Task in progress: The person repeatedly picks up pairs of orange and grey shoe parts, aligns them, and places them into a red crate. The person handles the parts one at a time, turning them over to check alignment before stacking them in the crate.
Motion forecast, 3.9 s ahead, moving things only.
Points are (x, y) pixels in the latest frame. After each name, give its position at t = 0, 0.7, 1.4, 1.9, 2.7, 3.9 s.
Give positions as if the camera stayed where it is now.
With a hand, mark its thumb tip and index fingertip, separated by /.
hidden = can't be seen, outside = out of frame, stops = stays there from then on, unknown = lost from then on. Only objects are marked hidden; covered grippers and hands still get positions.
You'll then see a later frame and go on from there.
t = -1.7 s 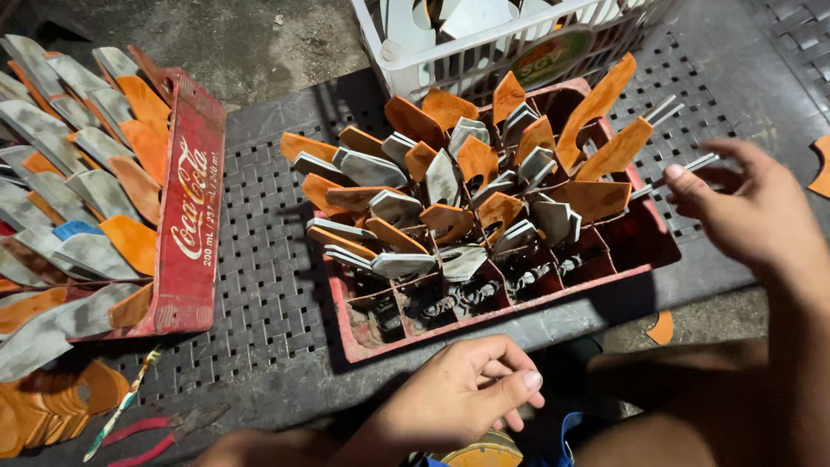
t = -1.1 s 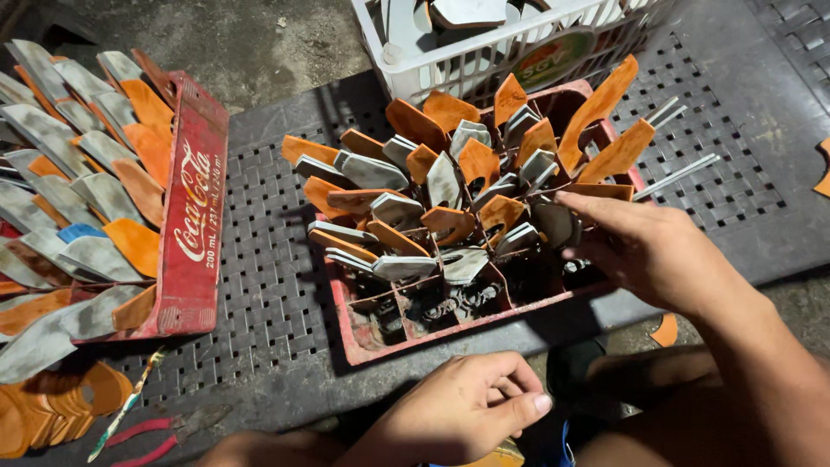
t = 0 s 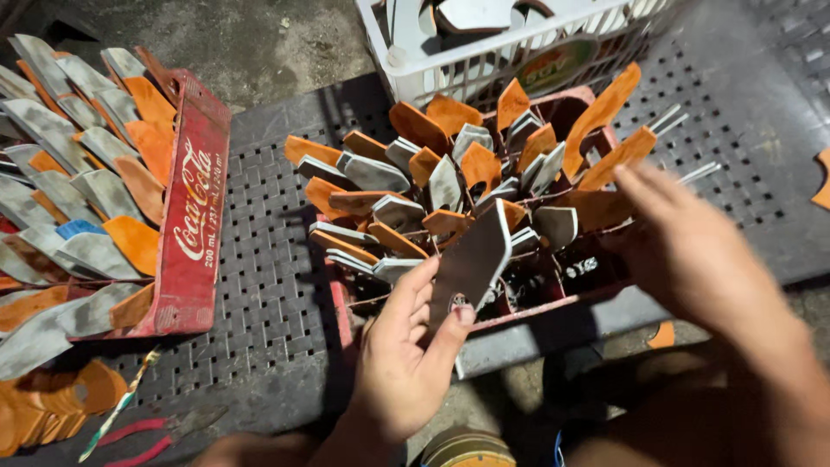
grey curved shoe part: (475, 266) (478, 266) (488, 286) (485, 306) (492, 322) (548, 349)
orange curved shoe part: (594, 209) (587, 208) (508, 281) (486, 307) (491, 325) (570, 349)
left hand: (464, 311)/(439, 259) (465, 308)/(461, 269) (483, 320)/(482, 292) (490, 319)/(491, 302) (499, 350)/(505, 317) (550, 406)/(556, 386)
right hand: (619, 240)/(614, 170) (582, 237)/(557, 191) (514, 313)/(494, 236) (494, 338)/(484, 206) (499, 334)/(485, 222) (581, 201)/(545, 293)

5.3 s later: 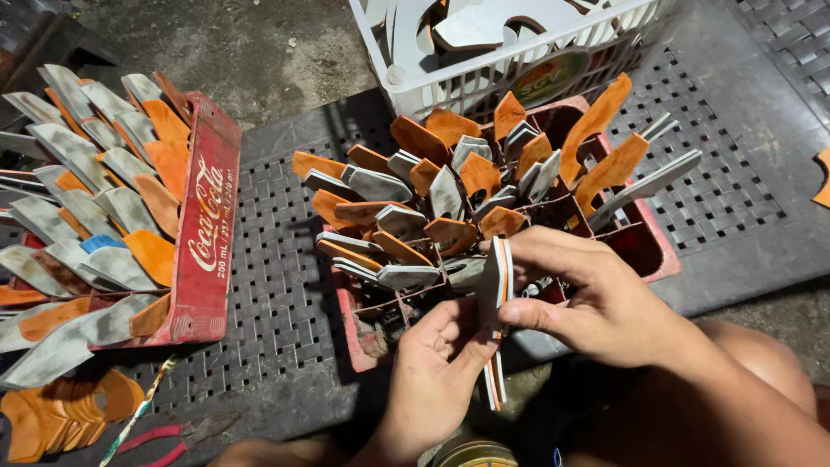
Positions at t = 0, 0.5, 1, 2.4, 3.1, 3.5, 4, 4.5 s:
grey curved shoe part: (490, 311) (487, 321) (509, 335) (509, 305) hidden hidden hidden hidden
orange curved shoe part: (501, 314) (494, 321) (516, 333) (502, 299) hidden hidden hidden hidden
grey curved shoe part: (507, 305) (498, 321) (521, 333) (514, 309) hidden hidden hidden hidden
long grey curved shoe part: (646, 184) (646, 184) (646, 184) (646, 184) (644, 184) (756, 49) (602, 296) (499, 309)
long grey curved shoe part: (650, 189) (650, 189) (650, 189) (650, 189) (648, 190) (762, 56) (608, 301) (541, 315)
left hand: (496, 337)/(496, 309) (497, 338)/(501, 322) (520, 372)/(525, 335) (433, 298)/(502, 334) (549, 395)/(546, 402) (527, 347)/(515, 328) (530, 339)/(489, 279) (496, 325)/(498, 288)
right hand: (508, 317)/(491, 259) (498, 338)/(483, 211) (520, 334)/(509, 251) (525, 289)/(505, 255) (672, 183)/(677, 160) (773, 163)/(751, 170) (655, 358)/(643, 351) (567, 355)/(551, 278)

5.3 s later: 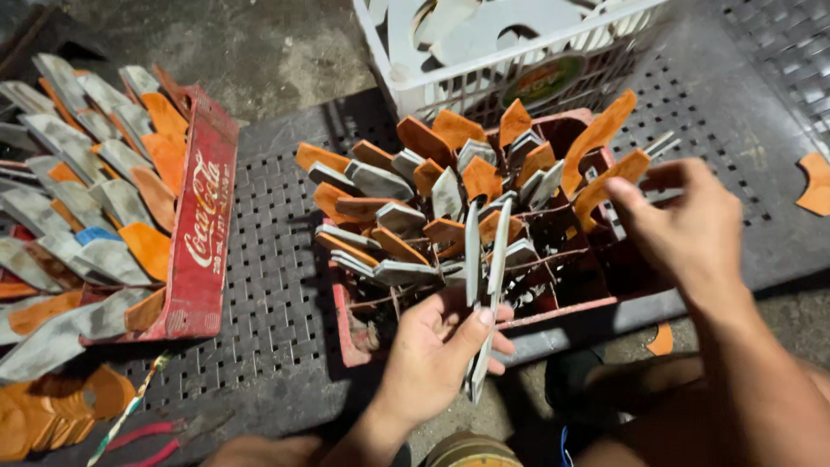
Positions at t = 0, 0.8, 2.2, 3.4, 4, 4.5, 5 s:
long grey curved shoe part: (490, 296) (487, 297) (495, 325) (509, 324) (496, 352) (484, 303) (503, 309)
long grey curved shoe part: (472, 285) (469, 297) (487, 322) (500, 317) (533, 328) (649, 218) (519, 290)
long orange curved shoe part: (610, 185) (550, 264) (508, 323) (520, 332) (507, 381) (495, 302) (518, 297)
left hand: (485, 313)/(497, 303) (482, 321)/(484, 303) (500, 337)/(502, 318) (507, 346)/(498, 327) (512, 367)/(463, 296) (482, 342)/(460, 286) (503, 343)/(492, 302)
right hand: (617, 188)/(654, 176) (553, 288)/(546, 237) (508, 327)/(501, 213) (530, 257)/(511, 210) (562, 387)/(567, 299) (648, 236)/(646, 164) (521, 284)/(513, 222)

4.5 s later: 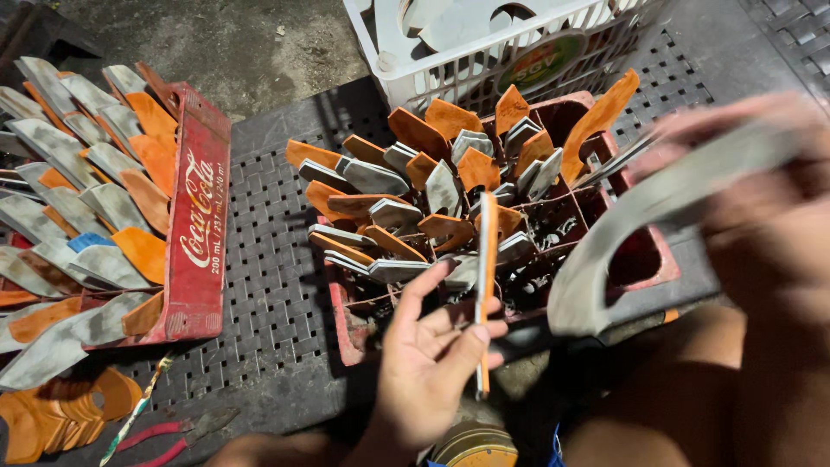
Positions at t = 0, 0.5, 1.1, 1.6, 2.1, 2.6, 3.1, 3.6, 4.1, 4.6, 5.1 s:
long grey curved shoe part: (481, 292) (500, 298) (497, 313) (510, 338) (509, 329) (507, 324) (488, 330) (489, 332) (572, 152) hidden hidden
long grey curved shoe part: (648, 201) (516, 278) (509, 313) (523, 338) (522, 329) (520, 324) (500, 330) (499, 332) (578, 156) hidden hidden
long orange curved shoe part: (489, 292) (509, 285) (502, 313) (517, 338) (515, 329) (514, 324) (494, 330) (494, 335) hidden hidden hidden
long grey curved shoe part: (619, 160) (619, 160) (619, 160) (619, 160) (619, 160) (619, 160) (619, 160) (619, 160) (619, 160) (625, 149) (650, 76)
long grey curved shoe part: (624, 165) (624, 165) (624, 165) (624, 165) (624, 165) (624, 165) (624, 165) (624, 165) (624, 165) (630, 154) (654, 81)
long orange curved shoe part: (597, 118) (597, 118) (597, 118) (597, 118) (597, 118) (597, 118) (597, 118) (597, 118) (597, 118) (597, 118) (661, 45)
left hand: (480, 331)/(456, 275) (501, 332)/(489, 291) (507, 336)/(499, 302) (531, 364)/(543, 341) (523, 350)/(528, 337) (532, 365)/(541, 336) (462, 301)/(502, 348) (481, 321)/(501, 366) (446, 307)/(462, 310) (484, 361)/(472, 364) (499, 362)/(483, 354)
right hand: (648, 220)/(645, 144) (518, 272)/(509, 209) (507, 324)/(499, 200) (515, 330)/(503, 223) (512, 274)/(486, 259) (507, 272)/(483, 253) (493, 282)/(468, 266) (500, 219)/(481, 290) (600, 103)/(589, 101) (658, 133)/(675, 105) (743, 40)/(703, 59)

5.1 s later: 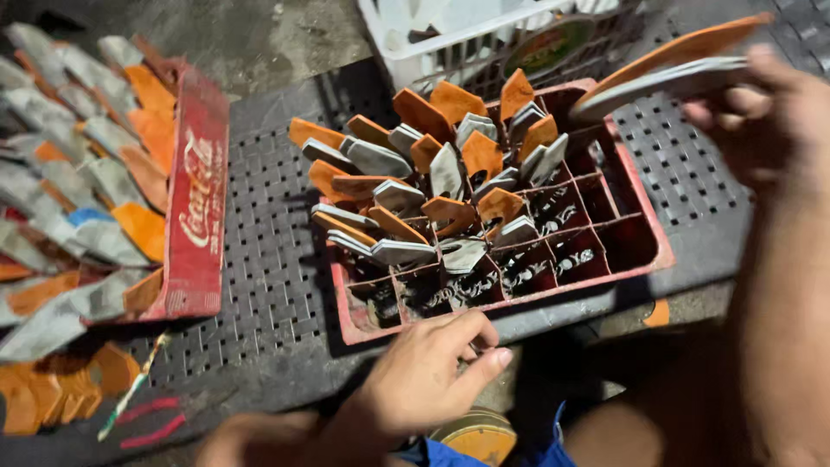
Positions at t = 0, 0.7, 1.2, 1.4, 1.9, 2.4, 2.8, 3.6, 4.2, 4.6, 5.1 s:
long grey curved shoe part: (661, 82) (725, 217) (490, 259) (501, 259) (517, 281) (505, 269) (468, 306) (627, 302) (557, 292) (560, 303) (557, 301)
long grey curved shoe part: (665, 87) (733, 195) (542, 262) (539, 257) (558, 270) (567, 268) (588, 265) (607, 308) (544, 296) stops
long orange curved shoe part: (674, 52) (642, 123) (624, 125) (722, 179) (579, 262) (580, 276) (591, 248) (603, 302) (537, 289) (543, 303) (539, 301)
left hand: (504, 355)/(489, 347) (555, 244)/(575, 176) (492, 292)/(491, 264) (493, 289)/(489, 265) (520, 302)/(519, 277) (509, 295)/(509, 270) (514, 339)/(484, 304) (572, 383)/(573, 335) (548, 324)/(550, 308) (553, 338)/(548, 318) (539, 321)/(551, 311)
right hand: (753, 51)/(712, 69) (690, 219)/(711, 204) (641, 111)/(657, 108) (763, 87)/(727, 93) (578, 257)/(578, 204) (574, 263)/(560, 211) (577, 176)/(563, 157) (604, 269)/(543, 228) (543, 298)/(529, 171) (537, 315)/(527, 193) (531, 313)/(529, 196)

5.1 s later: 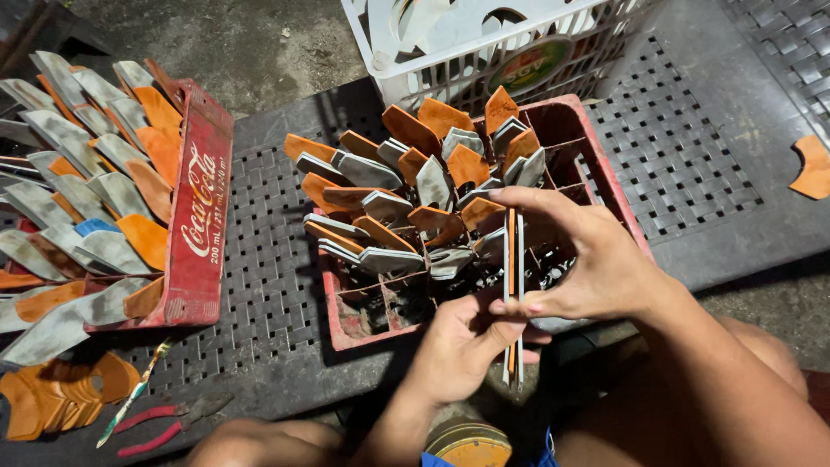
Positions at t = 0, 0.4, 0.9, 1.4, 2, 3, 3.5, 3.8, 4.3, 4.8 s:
long grey curved shoe part: (521, 298) (533, 309) (652, 324) (518, 295) (514, 311) (511, 321) (619, 276) (538, 227) (593, 235) (497, 281)
long grey curved shoe part: (506, 298) (511, 309) (498, 320) (490, 274) (492, 307) (463, 286) (425, 290) (444, 270) (406, 283) (446, 285)
long orange curved shoe part: (512, 298) (522, 309) (626, 325) (508, 290) (501, 309) (491, 308) (471, 327) (472, 308) (439, 325) (472, 298)
left hand: (519, 318)/(532, 308) (508, 323)/(525, 317) (472, 361)/(508, 349) (486, 300)/(491, 283) (494, 317)/(507, 300) (492, 331)/(475, 347) (468, 348)/(510, 331) (469, 319)/(491, 306) (431, 345)/(463, 326) (469, 312)/(480, 291)
right hand: (507, 310)/(501, 195) (518, 314)/(512, 223) (622, 292)/(572, 201) (501, 315)/(495, 186) (502, 314)/(489, 198) (499, 324)/(484, 226) (567, 244)/(561, 206) (549, 250)/(556, 229) (608, 204)/(613, 183) (490, 269)/(481, 199)

